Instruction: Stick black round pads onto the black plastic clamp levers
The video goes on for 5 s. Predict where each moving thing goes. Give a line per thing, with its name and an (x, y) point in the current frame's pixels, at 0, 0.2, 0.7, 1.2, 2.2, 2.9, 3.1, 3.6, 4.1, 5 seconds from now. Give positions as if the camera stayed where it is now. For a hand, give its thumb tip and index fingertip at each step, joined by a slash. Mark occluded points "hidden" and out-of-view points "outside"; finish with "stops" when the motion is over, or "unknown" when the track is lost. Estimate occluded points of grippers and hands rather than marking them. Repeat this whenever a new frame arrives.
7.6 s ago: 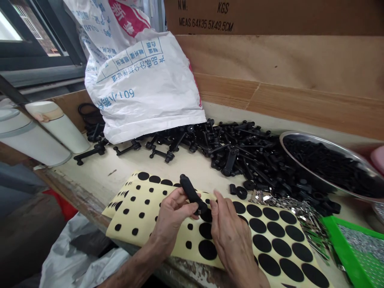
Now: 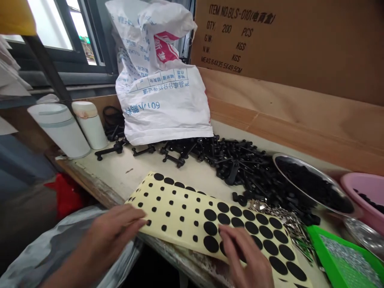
black plastic clamp lever: (174, 160) (174, 160) (174, 160) (174, 160) (188, 166) (207, 189) (207, 190) (209, 192) stops
black round adhesive pad: (210, 214) (210, 214) (211, 214) (217, 212) hidden (245, 193) (227, 199) (221, 201) (218, 202) (218, 202)
left hand: (144, 224)/(148, 220) (199, 224)/(211, 221) (204, 223)/(211, 219) (209, 212)/(209, 215) (186, 164)/(192, 167) (214, 186)/(213, 185) (212, 187)/(212, 186) (214, 189)/(214, 189) stops
right hand: (222, 240)/(212, 231) (222, 215)/(217, 213) (218, 217)/(214, 220) (225, 213)/(219, 214) unknown

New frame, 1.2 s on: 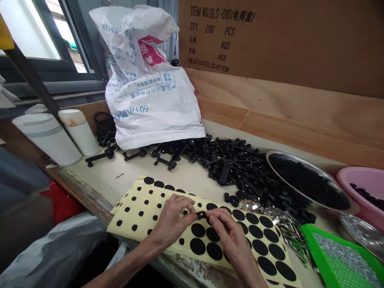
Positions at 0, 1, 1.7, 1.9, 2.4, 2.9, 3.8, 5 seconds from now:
black plastic clamp lever: (165, 162) (177, 168) (194, 192) (194, 192) (196, 195) stops
black round adhesive pad: (202, 215) hidden (231, 195) (212, 202) (207, 205) (204, 205) stops
left hand: (195, 216)/(195, 219) (175, 167)/(182, 169) (199, 189)/(200, 187) (198, 190)/(199, 189) (200, 192)/(202, 192) stops

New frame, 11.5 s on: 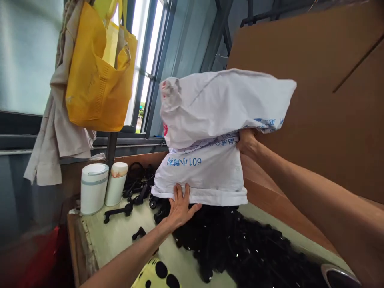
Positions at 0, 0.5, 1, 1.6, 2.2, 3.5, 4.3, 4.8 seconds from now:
white woven sack with blue print: (210, 138) (217, 146) (188, 165) (193, 154) stops
left hand: (200, 204)/(187, 185) (203, 205)/(199, 195) (190, 211)/(185, 193) (189, 254)/(191, 237) outside outside outside/(220, 276) (225, 275)/(220, 259)

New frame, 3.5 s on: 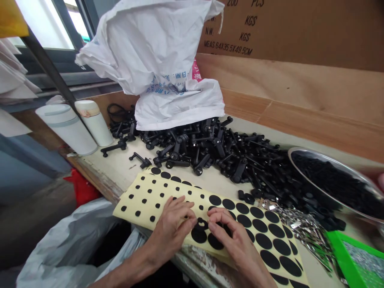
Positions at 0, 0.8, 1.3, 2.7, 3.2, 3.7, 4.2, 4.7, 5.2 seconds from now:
black plastic clamp lever: hidden hidden (204, 160) (207, 191) (206, 190) (205, 189) (205, 190) (209, 194) (127, 217)
black round adhesive pad: (202, 224) (235, 205) (231, 198) (216, 202) (215, 201) (215, 201) (216, 201) (218, 207) (123, 239)
left hand: (192, 221)/(195, 222) (207, 174)/(202, 168) (207, 167)/(204, 160) (210, 184)/(210, 188) (209, 184)/(210, 188) (208, 184)/(209, 188) (215, 197)/(211, 190) (215, 197)/(214, 192) (126, 231)/(136, 202)
right hand: (210, 221)/(208, 228) (239, 212)/(239, 217) (237, 205)/(235, 209) (221, 202)/(219, 213) (220, 202)/(218, 211) (219, 202)/(217, 211) (226, 206)/(218, 208) (224, 203)/(220, 200) (213, 220)/(206, 220)

